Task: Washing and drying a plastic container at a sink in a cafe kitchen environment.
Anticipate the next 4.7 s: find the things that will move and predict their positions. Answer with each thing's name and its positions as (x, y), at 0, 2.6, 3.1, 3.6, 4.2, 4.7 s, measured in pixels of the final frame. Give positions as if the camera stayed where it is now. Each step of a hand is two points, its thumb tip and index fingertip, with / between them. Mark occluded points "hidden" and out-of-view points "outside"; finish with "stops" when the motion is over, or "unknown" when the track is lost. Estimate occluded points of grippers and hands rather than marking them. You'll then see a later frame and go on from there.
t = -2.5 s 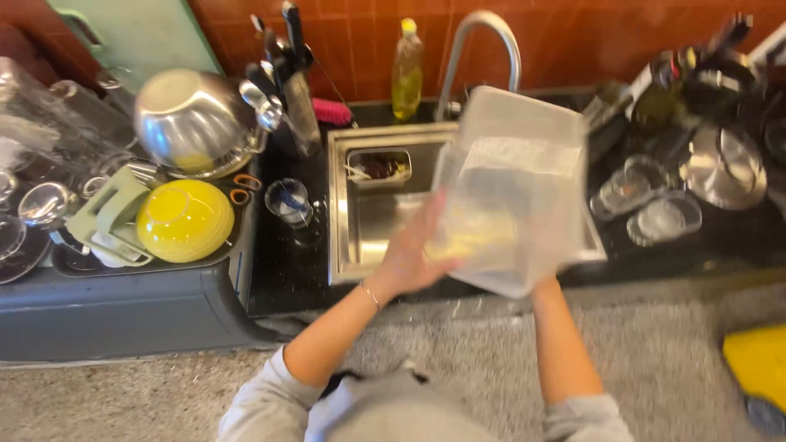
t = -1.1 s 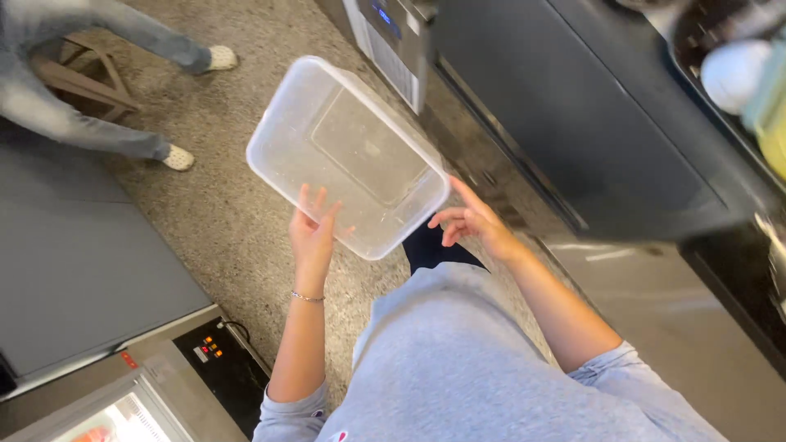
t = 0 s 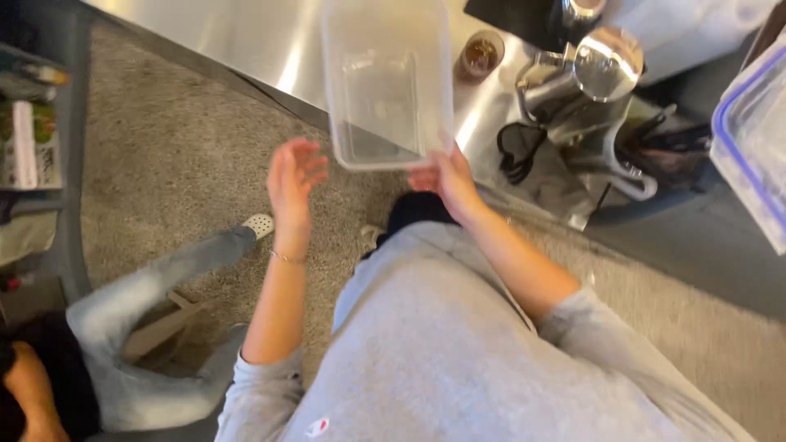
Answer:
clear plastic container: (388, 81) hidden hidden outside outside outside
white drying cloth: hidden hidden outside outside (179, 68) outside
right hand: (432, 150)/(434, 130) outside outside outside (142, 88)/(224, 75) outside

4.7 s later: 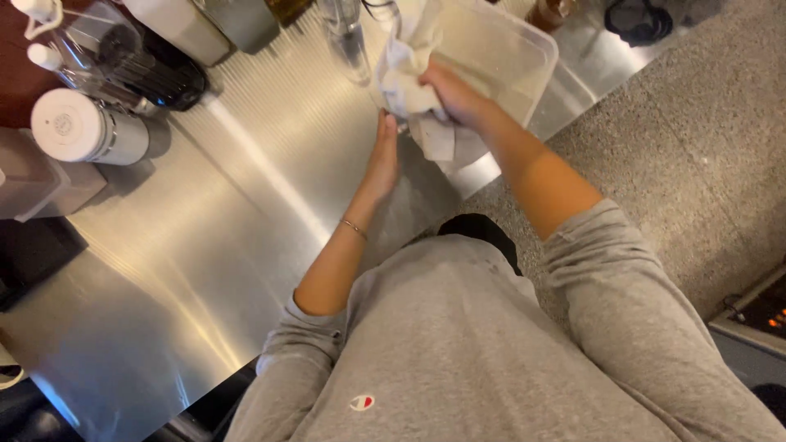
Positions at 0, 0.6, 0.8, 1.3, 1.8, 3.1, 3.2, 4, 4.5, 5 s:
clear plastic container: (485, 76) (488, 49) (510, 43) (505, 51) (515, 70) (489, 114) (484, 113) (484, 106) (475, 124) (474, 135)
white drying cloth: (411, 80) (454, 108) (470, 112) (468, 122) (458, 144) (487, 175) (485, 175) (499, 168) (457, 125) (498, 177)
left hand: (392, 126)/(386, 113) (409, 91)/(401, 85) (434, 83)/(405, 80) (446, 126)/(432, 117) (422, 123)/(400, 119) (415, 151)/(397, 143) (414, 151)/(397, 142) (410, 157)/(390, 151) (433, 176)/(392, 157) (427, 180)/(386, 169)
right hand: (418, 80)/(405, 83) (444, 134)/(443, 127) (458, 131)/(454, 117) (473, 151)/(443, 140) (478, 156)/(445, 142) (501, 185)/(468, 184) (508, 181)/(482, 183) (511, 191)/(501, 189) (440, 132)/(430, 125) (506, 187)/(495, 176)

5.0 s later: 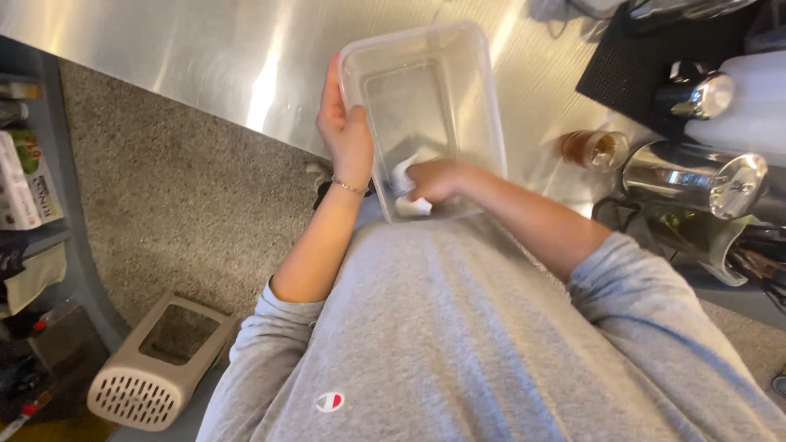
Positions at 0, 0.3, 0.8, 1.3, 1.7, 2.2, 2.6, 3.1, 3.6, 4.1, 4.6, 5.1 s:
clear plastic container: (421, 119) (423, 100) (402, 100) (369, 68) (363, 50) (405, 71) (398, 77) (380, 108) (384, 114) (358, 109) stops
white drying cloth: (413, 187) (409, 180) (349, 140) (537, 68) (418, 133) (419, 87) (452, 92) (446, 81) (394, 87) (397, 47) (582, 131) (527, 342)
left hand: (359, 111)/(340, 53) (352, 86)/(326, 48) (349, 120)/(321, 90) (295, 78)/(289, 66) (330, 32)/(336, 11) (379, 64)/(371, 75) (351, 98)/(319, 96) (355, 29)/(319, 61) (307, 12)/outside (308, 114)/(259, 56) (264, 71)/(265, 33) (503, 294)/(519, 296)
right hand: (408, 199)/(413, 183) (398, 191)/(392, 178) (354, 140)/(345, 113) (509, 81)/(511, 71) (409, 144)/(423, 103) (391, 60)/(413, 4) (458, 9)/outside (483, 54)/(501, 32) (408, 91)/(425, 52) (499, 19)/outside (747, 215)/(778, 130) (573, 326)/(577, 316)

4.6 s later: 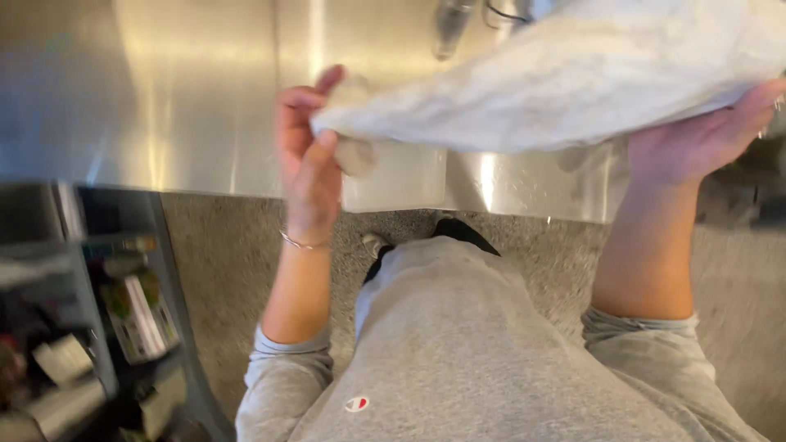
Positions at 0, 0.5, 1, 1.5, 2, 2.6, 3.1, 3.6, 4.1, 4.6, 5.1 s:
white drying cloth: (565, 80) (609, 284) (644, 311) (662, 299) (641, 276) (663, 272) (659, 280) (660, 302) (698, 342) (642, 336) (519, 295)
left hand: (332, 123)/(327, 102) (566, 246)/(580, 239) (628, 307)/(617, 281) (624, 272)/(620, 263) (606, 209)/(592, 208) (659, 299)/(661, 281) (654, 315)/(667, 301) (672, 276)/(660, 273) (704, 359)/(743, 309) (660, 345)/(654, 332) (444, 324)/(422, 306)
right hand: (748, 94)/(734, 24) (667, 286)/(669, 278) (707, 322)/(707, 315) (730, 342)/(729, 329) (719, 310)/(724, 297) (666, 282)/(662, 280) (657, 297)/(658, 303) (669, 338)/(673, 323) (672, 338)/(710, 326) (624, 322)/(646, 307) (618, 298)/(611, 286)

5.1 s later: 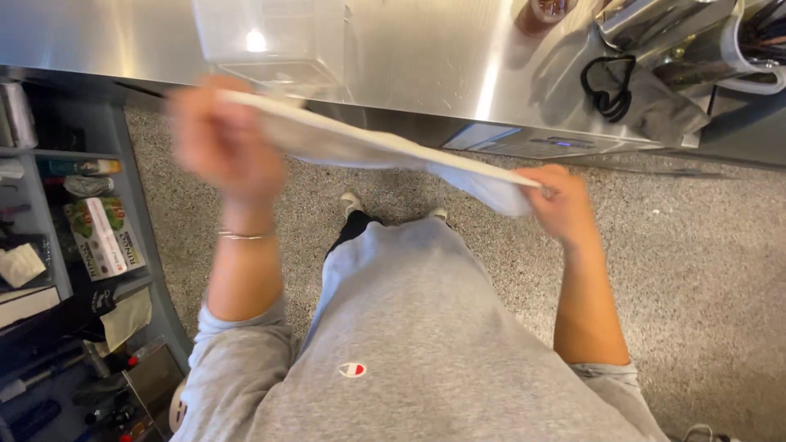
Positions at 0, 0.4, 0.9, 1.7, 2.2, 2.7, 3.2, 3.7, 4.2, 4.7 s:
clear plastic container: (270, 39) (270, 39) (270, 39) (270, 39) (270, 39) (270, 39) (270, 39) (270, 39) (270, 39) outside
white drying cloth: (387, 147) (339, 151) (446, 180) (508, 215) (515, 168) (492, 179) (408, 170) (341, 148) (405, 32) outside
left hand: (234, 108)/(235, 108) (102, 78)/(125, 101) (424, 162)/(428, 157) (513, 222)/(512, 208) (456, 167)/(461, 156) (445, 179)/(450, 104) (369, 124)/(376, 115) (306, 101)/(315, 85) (196, 7)/outside (226, 14)/outside
right hand: (522, 186)/(515, 171) (566, 158)/(559, 154) (470, 184)/(463, 174) (514, 220)/(523, 208) (564, 197)/(583, 184) (510, 178)/(531, 146) (475, 185)/(476, 174) (413, 182)/(389, 97) (403, 61)/(400, 13) (254, 34)/outside

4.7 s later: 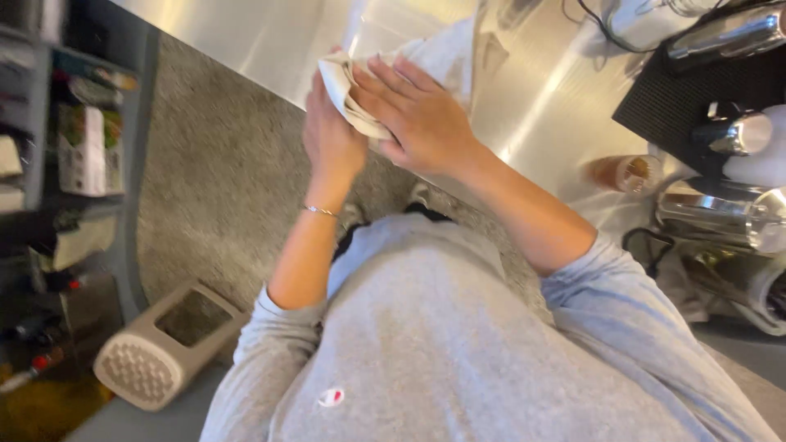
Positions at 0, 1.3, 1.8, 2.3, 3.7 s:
clear plastic container: (405, 49) (294, 126) (5, 132) outside hidden
white drying cloth: (399, 80) (439, 66) (280, 131) outside outside
left hand: (359, 91)/(335, 53) (348, 156)/(323, 140) outside outside unknown
right hand: (381, 128)/(350, 80) (476, 42)/(452, 30) (279, 93)/(261, 87) outside unknown

